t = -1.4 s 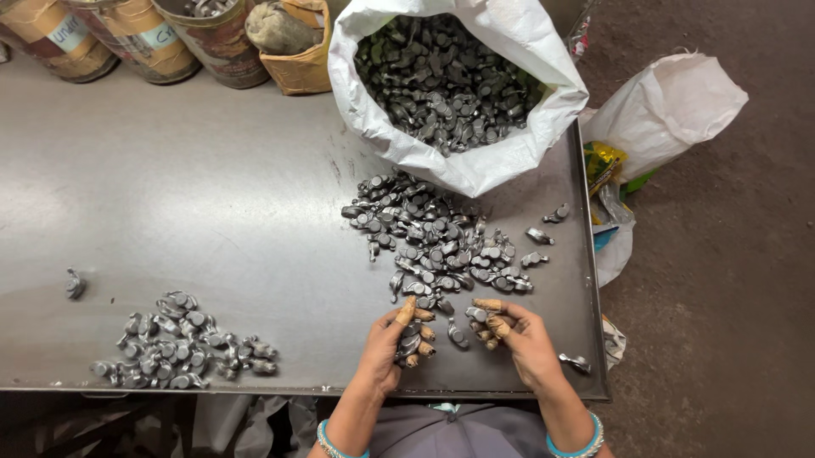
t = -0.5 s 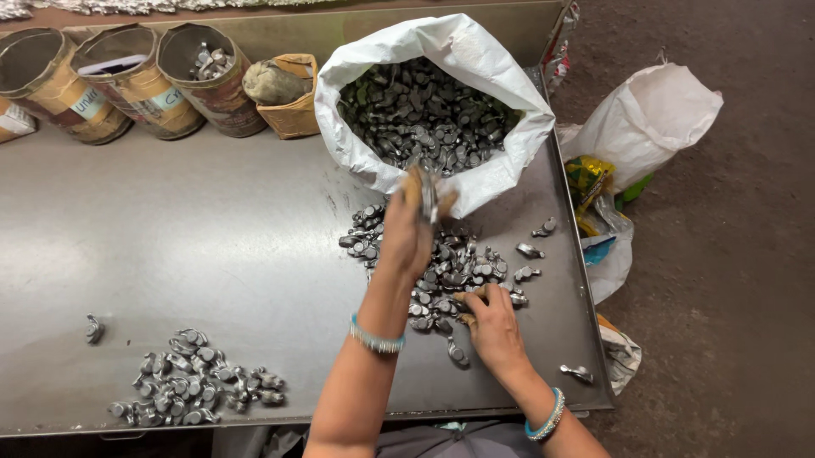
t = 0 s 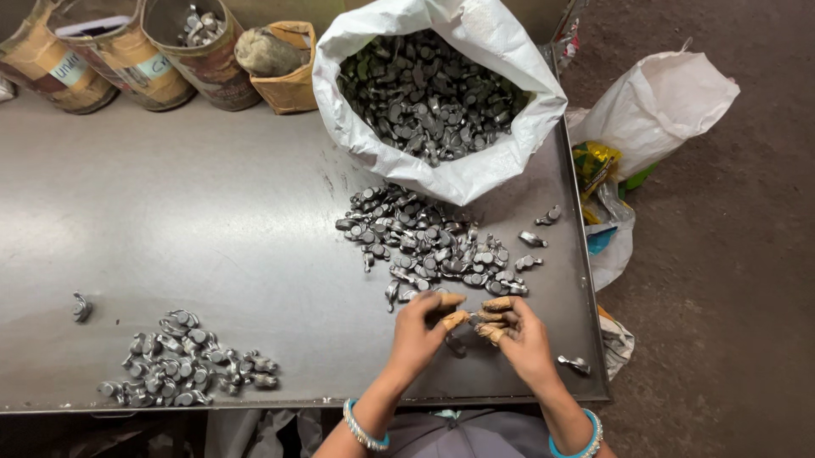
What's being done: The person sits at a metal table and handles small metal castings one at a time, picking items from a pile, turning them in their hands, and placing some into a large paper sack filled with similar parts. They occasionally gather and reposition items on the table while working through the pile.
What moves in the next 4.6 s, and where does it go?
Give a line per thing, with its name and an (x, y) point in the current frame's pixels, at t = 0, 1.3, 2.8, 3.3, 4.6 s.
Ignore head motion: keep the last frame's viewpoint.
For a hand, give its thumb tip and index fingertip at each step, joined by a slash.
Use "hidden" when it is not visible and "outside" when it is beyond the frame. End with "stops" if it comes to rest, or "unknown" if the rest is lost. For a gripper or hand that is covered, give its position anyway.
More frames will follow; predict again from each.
small metal casting: (456, 345) (456, 335) (467, 319) (444, 310) hidden
small metal casting: (474, 317) (395, 308) (348, 317) (217, 328) hidden
left hand: (463, 316)/(460, 299) (392, 298)/(399, 297) (364, 305)/(365, 304) (251, 314)/(224, 305) (408, 298)/(392, 281)
right hand: (489, 328)/(489, 307) (432, 338)/(444, 310) (433, 309)/(435, 290) (437, 301)/(435, 283) (476, 292)/(471, 278)

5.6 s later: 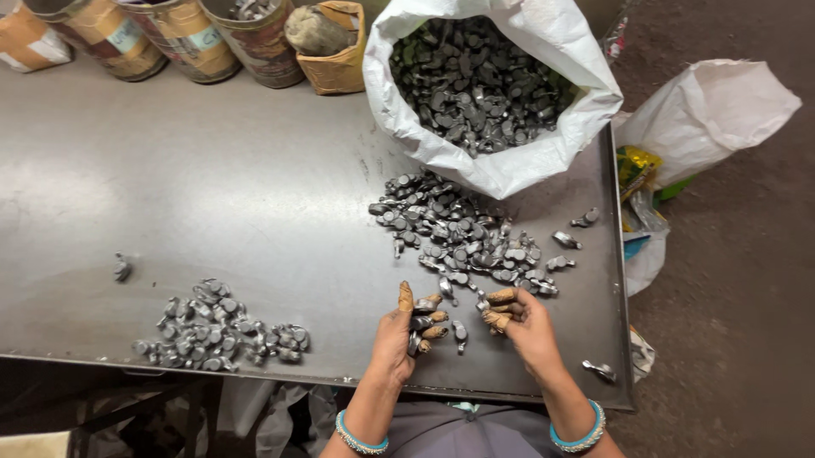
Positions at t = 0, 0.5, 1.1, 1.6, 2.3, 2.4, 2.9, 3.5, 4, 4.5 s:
pile of metal castings: (458, 234) (458, 234) (458, 234) (458, 234) (458, 234) (458, 234) (458, 234) (505, 229) (564, 233) (556, 216)
handful of metal castings: (419, 327) (430, 330) (415, 321) (427, 331) (456, 344) (457, 322) (470, 109) hidden hidden hidden
small metal casting: hidden hidden (466, 291) (484, 305) (478, 319) (484, 307) hidden hidden hidden hidden
small metal casting: hidden hidden hidden hidden hidden hidden hidden (530, 356) (638, 369) (667, 381)
left hand: (408, 296)/(432, 300) (423, 293)/(446, 307) (419, 289)/(430, 282) (439, 303)/(446, 288) (463, 307)/(475, 312) (465, 288)/(479, 295) (498, 151)/(480, 134) (431, 261)/(431, 168) (512, 325)/(506, 238) (693, 425)/(644, 367)
right hand: (489, 314)/(491, 297) (471, 309)/(462, 296) (468, 296)/(467, 279) (495, 311)/(495, 289) (480, 325)/(480, 305) (491, 318)/(494, 292) (435, 334)/(437, 307) (530, 345)/(514, 327) (672, 377)/(650, 347) (686, 385)/(690, 342)

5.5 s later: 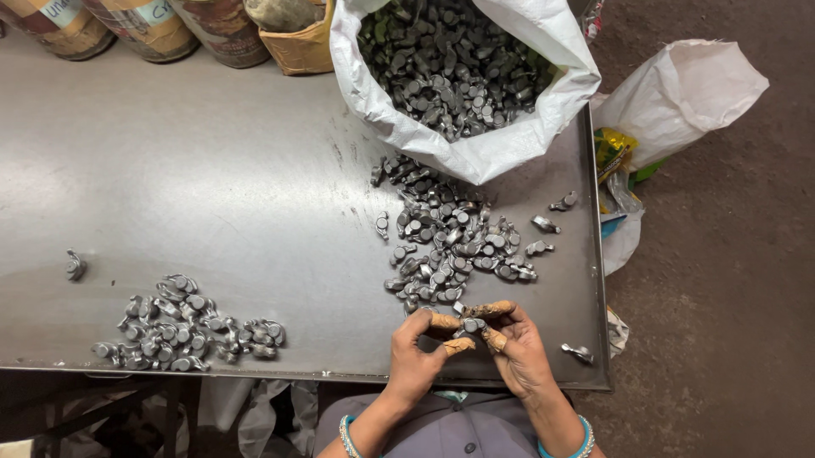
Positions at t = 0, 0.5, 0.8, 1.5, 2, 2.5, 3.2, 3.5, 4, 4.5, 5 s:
small metal casting: (470, 326) (469, 327) (468, 329) (414, 334) hidden hidden hidden hidden hidden hidden hidden
small metal casting: hidden hidden hidden (462, 311) (503, 312) (457, 338) hidden hidden hidden hidden hidden
handful of metal castings: hidden hidden hidden hidden hidden (444, 343) (447, 335) (463, 347) (418, 339) (438, 353) (424, 336)
left hand: (463, 340)/(453, 324) (456, 340)/(452, 323) (451, 338)/(452, 326) (431, 336)/(429, 327) (458, 331)/(460, 316) (437, 309)/(459, 326) (463, 339)/(460, 321) (455, 315)/(477, 326) (420, 312)/(430, 315) (445, 325)/(456, 321) (449, 337)/(437, 312)
right hand: (489, 331)/(493, 308) (490, 335)/(493, 313) (486, 334)/(486, 312) (467, 325)/(468, 299) (510, 324)/(516, 299) (478, 335)/(475, 316) (514, 333)/(512, 313) (497, 343)/(493, 323) (496, 326)/(496, 305) (480, 317)/(471, 297) (504, 309)/(497, 291)

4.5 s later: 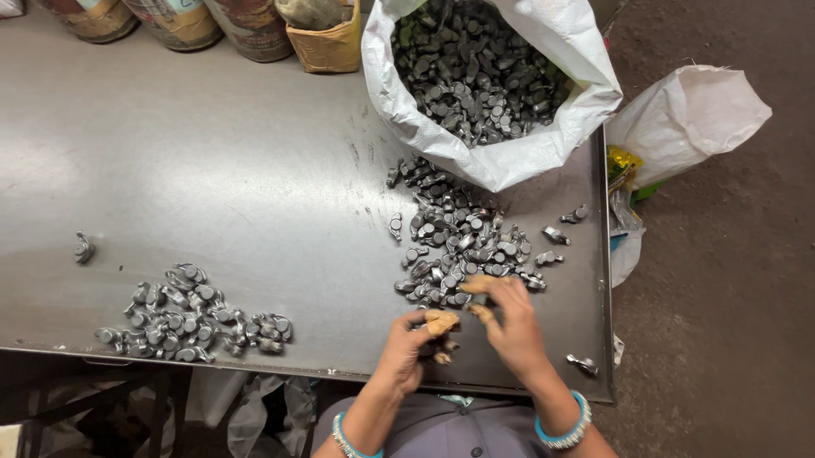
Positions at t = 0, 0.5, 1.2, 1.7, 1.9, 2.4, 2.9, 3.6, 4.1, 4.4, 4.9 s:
handful of metal castings: (434, 345) (421, 326) (448, 325) hidden hidden hidden hidden hidden hidden hidden hidden
handful of metal castings: hidden hidden hidden hidden hidden (477, 337) (440, 331) (422, 313) (412, 288) (434, 305) (457, 338)
small metal casting: hidden hidden hidden hidden hidden hidden hidden hidden (469, 320) (501, 324) (499, 339)
left hand: (443, 316)/(454, 314) (447, 329)/(435, 303) (452, 289)/(468, 299) (482, 192)/(479, 168) (465, 266)/(468, 258) (469, 299)/(489, 314) (440, 302)/(451, 312) (445, 293)/(447, 287) (429, 289)/(415, 260) (447, 307)/(432, 289) (484, 336)/(472, 327)
right hand: (479, 310)/(471, 288) (503, 305)/(496, 287) (484, 317)/(481, 291) (467, 328)/(475, 313) (522, 299)/(510, 290) (517, 325)/(517, 303) (535, 327)/(521, 310) (470, 316)/(468, 286) (475, 329)/(477, 304) (506, 334)/(526, 309) (495, 346)/(509, 319)

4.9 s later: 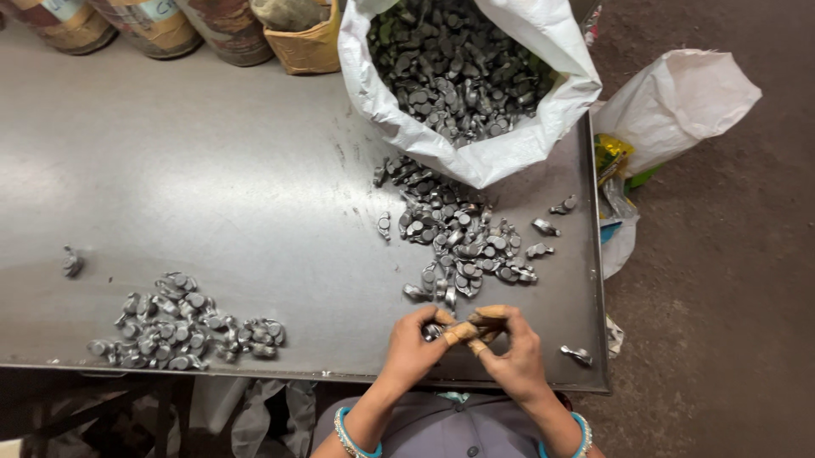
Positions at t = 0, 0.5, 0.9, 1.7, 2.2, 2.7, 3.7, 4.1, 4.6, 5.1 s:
handful of metal castings: (433, 332) (259, 332) (269, 309) hidden hidden hidden hidden hidden hidden hidden
small metal casting: hidden (460, 310) (494, 319) (389, 323) hidden hidden hidden hidden hidden hidden
handful of metal castings: hidden hidden hidden hidden (431, 332) (430, 342) (431, 347) (440, 346) (434, 344) (440, 338)
left hand: (458, 329)/(448, 321) (283, 312)/(257, 320) (297, 296)/(279, 291) (408, 318)/(405, 294) (445, 326)/(445, 302) (422, 299)/(450, 316) (431, 306)/(456, 316) (435, 304)/(456, 319) (432, 308)/(453, 314) (428, 307)/(453, 314)
right hand: (470, 338)/(483, 311) (450, 321)/(458, 299) (499, 333)/(507, 303) (458, 305)/(446, 285) (517, 310)/(499, 300) (473, 308)/(458, 274) (505, 312)/(490, 305) (479, 302)/(483, 266) (501, 312)/(504, 285) (472, 309)/(478, 275)

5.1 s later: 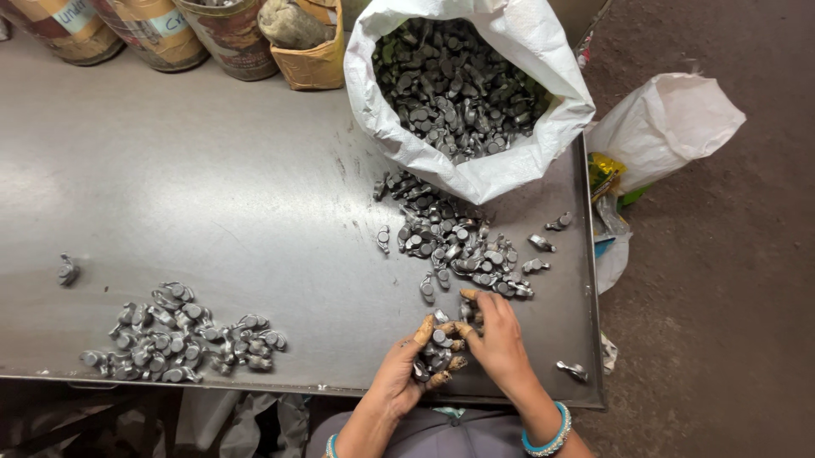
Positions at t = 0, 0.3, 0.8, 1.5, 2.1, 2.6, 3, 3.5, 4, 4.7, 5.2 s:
pile of metal castings: (452, 237) (452, 237) (452, 237) (427, 220) (444, 243) (472, 260) stops
handful of metal castings: (436, 352) (432, 341) (433, 106) hidden hidden hidden hidden hidden hidden hidden hidden
small metal casting: hidden hidden hidden hidden hidden (462, 317) (484, 336) (471, 346) (416, 338) (404, 322) (394, 314)
small metal casting: hidden hidden hidden hidden hidden hidden hidden hidden hidden (447, 308) (483, 332)
left hand: (425, 322)/(448, 329) (421, 309)/(445, 316) (429, 128)/(415, 99) (401, 206)/(392, 202) (415, 214)/(414, 193) (424, 265)/(419, 239) (474, 360)/(467, 329) (455, 339)/(458, 340) (401, 312)/(419, 319) (424, 307)/(422, 294) (418, 305)/(407, 284)
right hand: (466, 325)/(473, 291) (480, 323)/(474, 297) (504, 319)/(481, 292) (423, 226)/(426, 191) (430, 241)/(423, 207) (465, 320)/(465, 302) (504, 336)/(494, 315) (488, 344)/(478, 329) (473, 339)/(474, 320) (457, 323)/(460, 295) (494, 339)/(494, 321)

